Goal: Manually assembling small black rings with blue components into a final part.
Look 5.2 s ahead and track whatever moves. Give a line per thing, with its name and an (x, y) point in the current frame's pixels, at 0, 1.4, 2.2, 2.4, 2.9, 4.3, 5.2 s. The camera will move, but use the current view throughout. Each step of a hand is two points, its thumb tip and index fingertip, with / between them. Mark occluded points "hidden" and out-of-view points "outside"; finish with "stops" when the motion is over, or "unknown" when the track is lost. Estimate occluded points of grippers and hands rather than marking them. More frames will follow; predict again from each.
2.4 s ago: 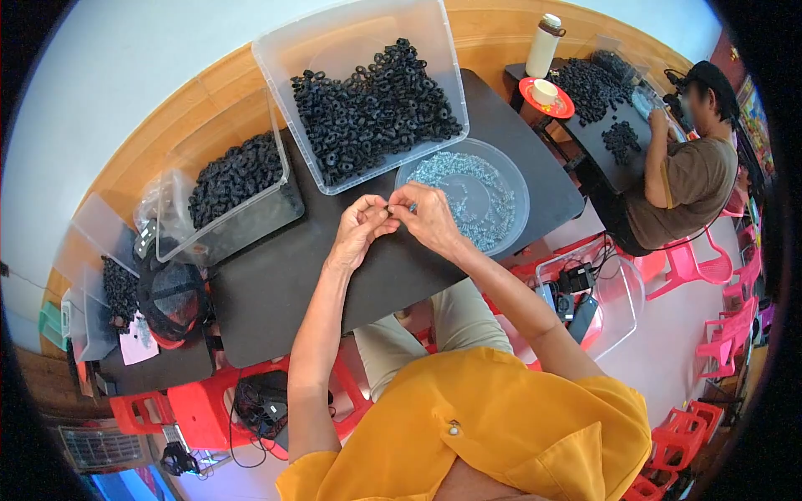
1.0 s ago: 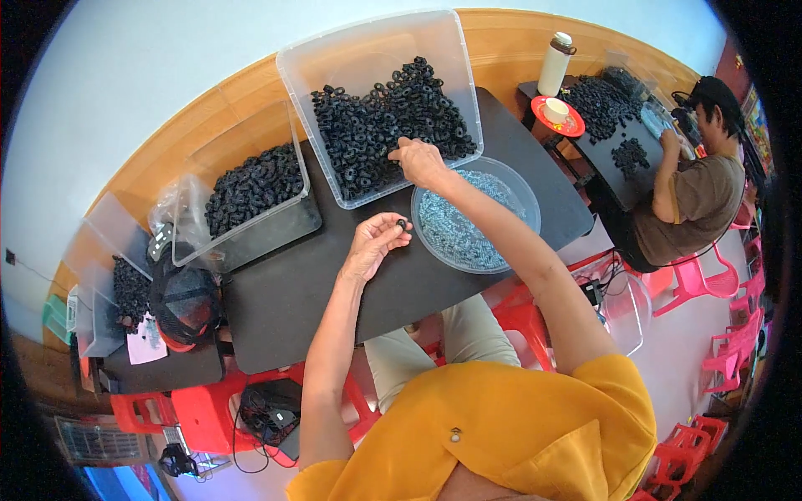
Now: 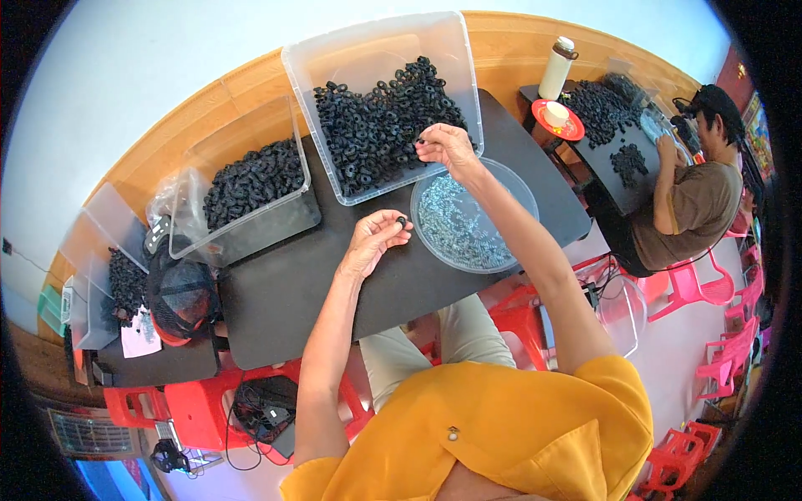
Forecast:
small black ring: (421, 140) (409, 224) hidden hidden hidden hidden hidden
small black ring: hidden hidden hidden hidden hidden (376, 182) (399, 214)
left hand: (399, 223)/(403, 216) (406, 229)/(406, 223) (394, 223)/(393, 224) (394, 223)/(393, 223) (389, 220)/(389, 217) (385, 183)/(382, 169) (398, 218)/(398, 209)
right hand: (424, 134)/(422, 136) (420, 221)/(419, 219) (401, 229)/(396, 218) (399, 229)/(393, 218) (396, 232)/(388, 219) (400, 294)/(399, 289) (476, 213)/(476, 210)

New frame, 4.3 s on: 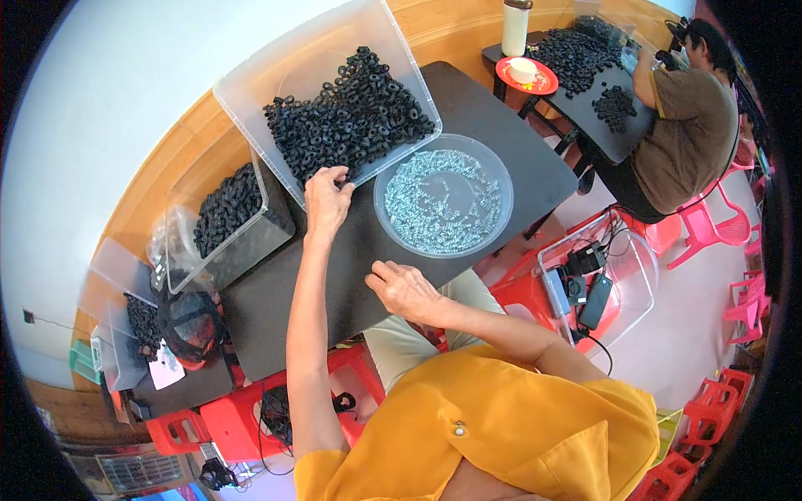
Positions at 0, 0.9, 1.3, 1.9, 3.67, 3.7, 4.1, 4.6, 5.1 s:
small black ring: (341, 183) (369, 209) (368, 207) (372, 209) stops
small black ring: hidden hidden hidden hidden hidden hidden (362, 180) (376, 204) (376, 208)
left hand: (349, 182)/(344, 168) (368, 214)/(368, 204) (365, 213)/(365, 203) (370, 214)/(371, 204) stops
right hand: (383, 288)/(380, 284) (444, 193)/(444, 190) (458, 173)/(458, 174) (429, 179)/(426, 177) (367, 180)/(363, 167) (367, 181)/(363, 167) (366, 183)/(364, 174) (381, 202)/(380, 199) (382, 206)/(380, 203)

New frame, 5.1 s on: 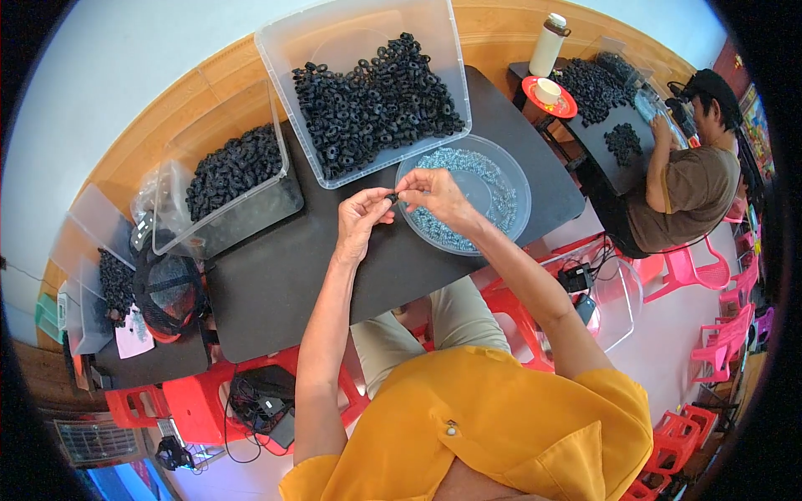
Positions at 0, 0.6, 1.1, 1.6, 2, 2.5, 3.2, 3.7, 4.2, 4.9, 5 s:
small black ring: (391, 199) (393, 201) (384, 197) (368, 187) (353, 177) (331, 164) hidden hidden hidden hidden hidden
left hand: (388, 200)/(390, 191) (393, 203)/(393, 197) (384, 199)/(383, 196) (379, 197)/(383, 197) (383, 201)/(383, 197) (322, 173)/(320, 163) (227, 151)/(223, 144) (395, 141)/(397, 132) (412, 139)/(408, 132) (361, 198)/(366, 189) (364, 200)/(369, 191)
right hand: (402, 194)/(400, 191) (404, 197)/(406, 193) (395, 204)/(389, 193) (389, 205)/(384, 196) (390, 210)/(381, 196) (388, 278)/(384, 267) (387, 282)/(382, 274) (387, 287)/(382, 280) (389, 288)/(383, 278) (479, 196)/(473, 186) (476, 196)/(468, 186)

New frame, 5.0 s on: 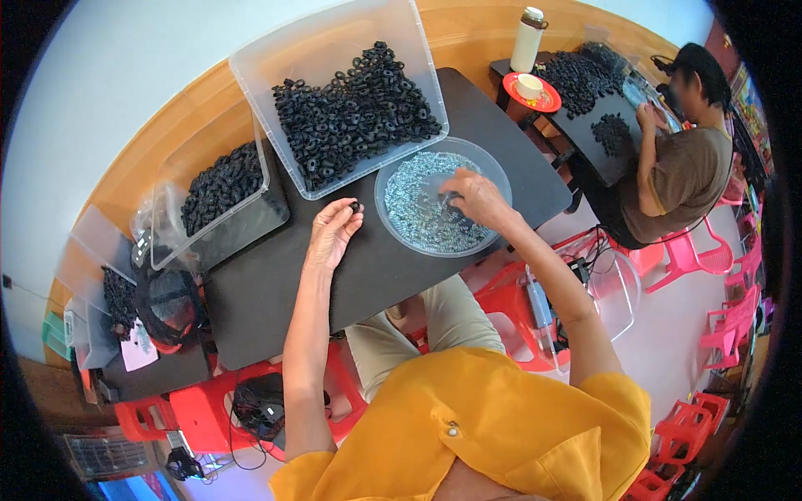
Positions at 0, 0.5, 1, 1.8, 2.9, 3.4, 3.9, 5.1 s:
small black ring: (356, 207) (360, 210) (364, 210) (370, 215) (372, 211) (373, 210) hidden (371, 211)
left hand: (346, 209)/(351, 199) (351, 210)/(356, 202) (359, 215)/(360, 205) (368, 217)/(370, 207) stops
right hand: (458, 197)/(450, 189) (456, 191)/(457, 188) (424, 194)/(424, 190) (381, 212)/(378, 208) (403, 158)/(400, 156) (374, 157)/(370, 150) (376, 168)/(379, 157) (381, 203)/(376, 201)

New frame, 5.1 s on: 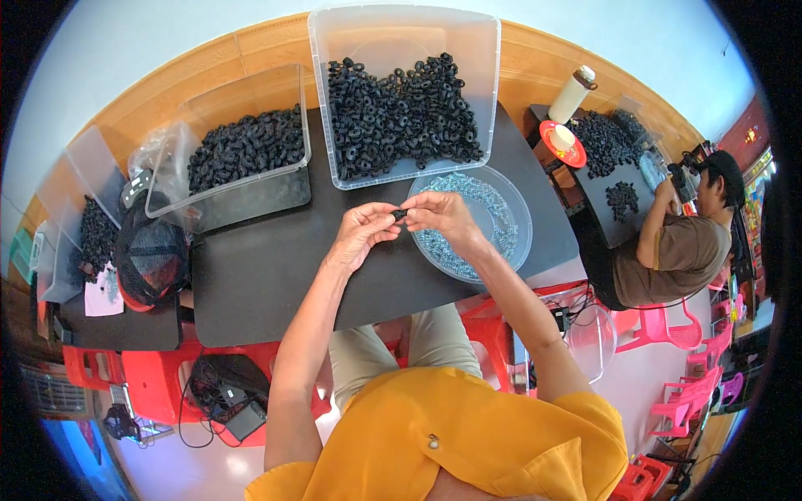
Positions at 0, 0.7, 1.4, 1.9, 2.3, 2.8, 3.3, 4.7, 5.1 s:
left hand: (390, 216)/(394, 207) (398, 220)/(400, 215) (393, 215)/(392, 213) (388, 214)/(389, 217) (388, 216)/(389, 218) (388, 219)/(390, 218) (393, 214)/(396, 220) (233, 117)/(214, 104) (399, 161)/(403, 153)
right hand: (411, 212)/(405, 208) (414, 219)/(412, 217) (403, 223)/(399, 206) (395, 226)/(391, 210) (392, 226)/(389, 214) (389, 227)/(387, 209) (398, 220)/(405, 211) (378, 278)/(380, 268) (385, 283)/(384, 277)

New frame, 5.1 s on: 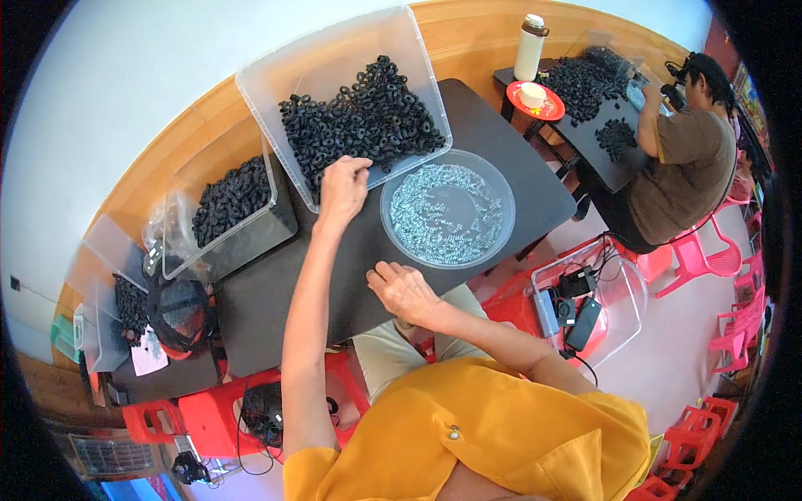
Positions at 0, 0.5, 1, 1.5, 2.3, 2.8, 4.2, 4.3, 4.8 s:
small black ring: hidden (383, 171) (362, 214) (372, 223) stops
left hand: (365, 171)/(368, 163) (384, 179)/(382, 168) (358, 213)/(362, 208) (367, 222)/(370, 215) (378, 229)/(377, 219) (376, 228)/(374, 219) stops
right hand: (383, 286)/(380, 282) (385, 286)/(382, 281) (423, 225)/(424, 220) (435, 188)/(437, 186) (385, 219)/(389, 214) (381, 220)/(387, 217) (373, 168)/(371, 162) (372, 168)/(371, 160) (385, 171)/(382, 167)

